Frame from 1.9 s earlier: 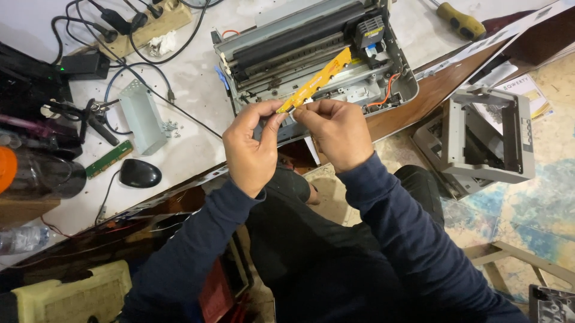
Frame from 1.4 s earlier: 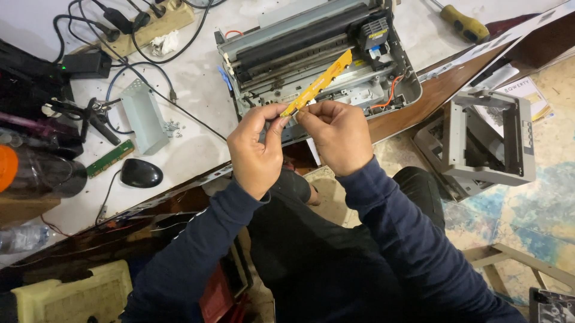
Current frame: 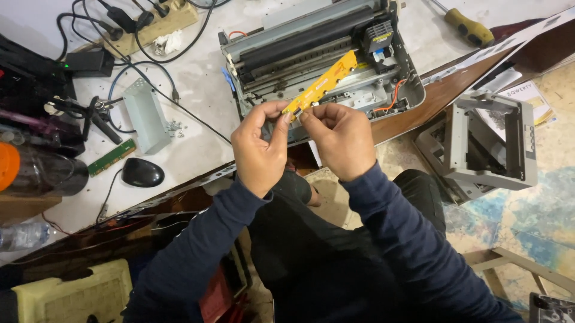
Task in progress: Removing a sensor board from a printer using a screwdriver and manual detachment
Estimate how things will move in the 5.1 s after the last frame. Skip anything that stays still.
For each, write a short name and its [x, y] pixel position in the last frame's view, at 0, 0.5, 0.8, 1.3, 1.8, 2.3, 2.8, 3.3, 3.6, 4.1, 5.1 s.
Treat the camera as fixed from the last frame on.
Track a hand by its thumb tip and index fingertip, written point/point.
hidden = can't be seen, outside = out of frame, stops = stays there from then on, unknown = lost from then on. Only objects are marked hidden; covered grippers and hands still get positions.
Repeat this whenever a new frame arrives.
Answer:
yellow circuit board: [321, 84] [319, 84] [318, 82] [319, 84] [304, 72] [295, 62] [308, 68] stops
left hand: [288, 112]/[288, 103] [290, 112]/[288, 102] [288, 112]/[286, 103] [288, 108]/[285, 98] [274, 103]/[273, 93] [269, 101]/[269, 89] [280, 106]/[278, 95] [281, 106]/[278, 97] [279, 106]/[277, 96] stops

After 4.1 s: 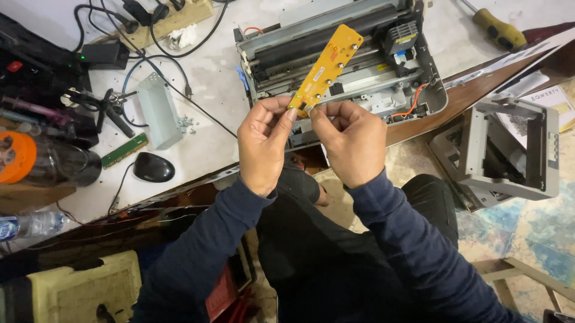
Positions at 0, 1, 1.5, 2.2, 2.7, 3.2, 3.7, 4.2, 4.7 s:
left hand: [294, 109]/[292, 98] [291, 109]/[289, 97] [294, 108]/[293, 97] [295, 110]/[295, 99] [297, 111]/[297, 99] [298, 115]/[299, 102] [298, 117]/[301, 105] stops

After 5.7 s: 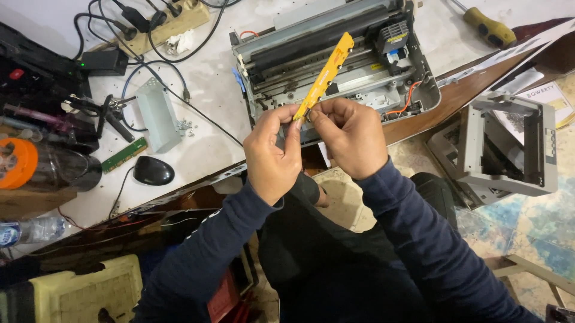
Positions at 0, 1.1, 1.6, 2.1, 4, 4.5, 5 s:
yellow circuit board: [325, 76] [328, 102] [323, 113] [326, 109] stops
yellow-handled screwdriver: [473, 18] [473, 18] [473, 18] [473, 18] hidden hidden [523, 139]
left hand: [297, 119]/[298, 107] [294, 113]/[295, 98] [296, 119]/[298, 110] [295, 116]/[298, 105] [193, 132]/[191, 129] [196, 122]/[196, 117] [287, 130]/[291, 121]
right hand: [313, 115]/[310, 115] [370, 80]/[376, 52] [365, 92]/[366, 80] [371, 87]/[372, 71] unknown

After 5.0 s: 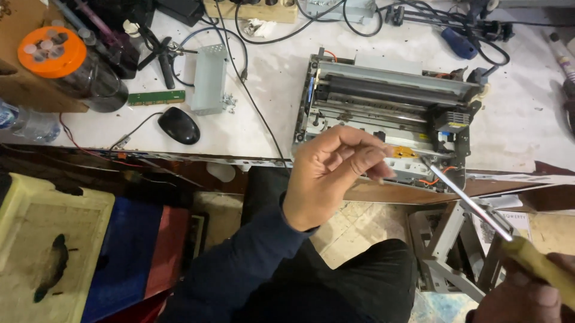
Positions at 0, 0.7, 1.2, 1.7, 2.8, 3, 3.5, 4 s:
yellow circuit board: [392, 152] [392, 152] [392, 152] [392, 152] [381, 142] [393, 147] [395, 156] [393, 158]
yellow-handled screwdriver: [521, 251] [506, 253] [494, 248] [498, 244] [558, 241] [569, 240] [566, 234] outside
small screw: hidden hidden [415, 174] [415, 163] [472, 145] [480, 146] [472, 140] [440, 163]
left hand: [378, 159]/[383, 154] [401, 172]/[413, 168] [410, 173]/[420, 171] [425, 186]/[444, 175] [381, 151]/[387, 131] [382, 143]/[389, 127] [384, 150]/[388, 146] [382, 149]/[388, 145]
right hand: [537, 276]/[553, 257] [531, 276]/[530, 260] [515, 271]/[538, 270] [515, 275]/[544, 271] outside outside outside outside

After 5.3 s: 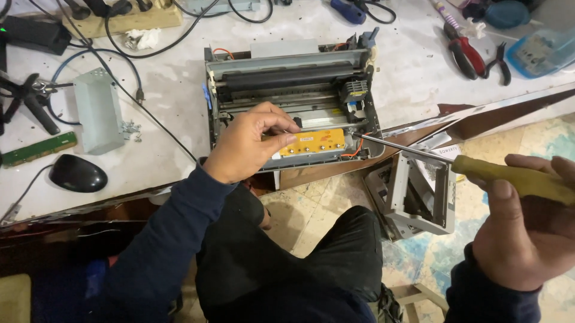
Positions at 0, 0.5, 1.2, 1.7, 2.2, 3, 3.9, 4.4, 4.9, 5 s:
yellow circuit board: [307, 142] [307, 142] [307, 143] [305, 142] [302, 143] [301, 144] [298, 146] [303, 145] [293, 146] [289, 149]
yellow-handled screwdriver: [468, 166] [464, 167] [401, 138] [351, 137] [313, 158] [329, 137] [325, 143] [315, 149] [328, 150] [326, 151]
small screw: [357, 135] [356, 136] [319, 150] [286, 153] [271, 156] hidden hidden hidden hidden hidden
left hand: [296, 138]/[299, 132] [299, 141]/[301, 133] [298, 141]/[300, 135] [298, 139]/[299, 135] [297, 139]/[298, 136] [297, 141]/[297, 137] [298, 138]/[293, 137] [298, 145]/[293, 140] stops
right hand: [500, 182]/[552, 161] [496, 183]/[547, 163] [417, 144]/[460, 86] [360, 136]/[388, 91] [293, 188]/[332, 127] [292, 134]/[322, 87] [292, 137]/[326, 117] [296, 149]/[316, 102] [286, 128]/[340, 128] [289, 145]/[337, 126]

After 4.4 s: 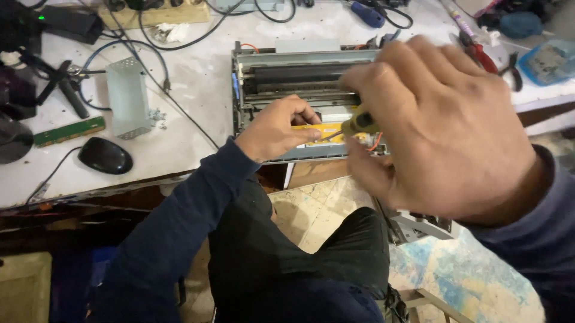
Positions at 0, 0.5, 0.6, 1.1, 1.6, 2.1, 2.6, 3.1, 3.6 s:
yellow circuit board: [327, 133] [318, 133] [315, 135] [308, 132] [321, 131] [330, 129] [333, 127] [331, 127] [328, 118]
yellow-handled screwdriver: [356, 126] [368, 126] [367, 126] [381, 123] [395, 121] [565, 109] [471, 105] [417, 131] [491, 90]
left hand: [322, 134]/[316, 128] [322, 132]/[316, 130] [325, 133]/[316, 131] [322, 136]/[322, 126] [323, 134]/[318, 128] [321, 126]/[316, 125] [327, 128]/[316, 126] [324, 120]/[316, 129] [301, 80]/[294, 86]
right hand: [336, 125]/[361, 80] [329, 105]/[381, 106] [332, 120]/[381, 101] [374, 110]/[380, 103] [369, 102]/[396, 98] outside/[561, 126] [496, 127]/[531, 114] [444, 140]/[467, 108] [494, 103]/[515, 109]

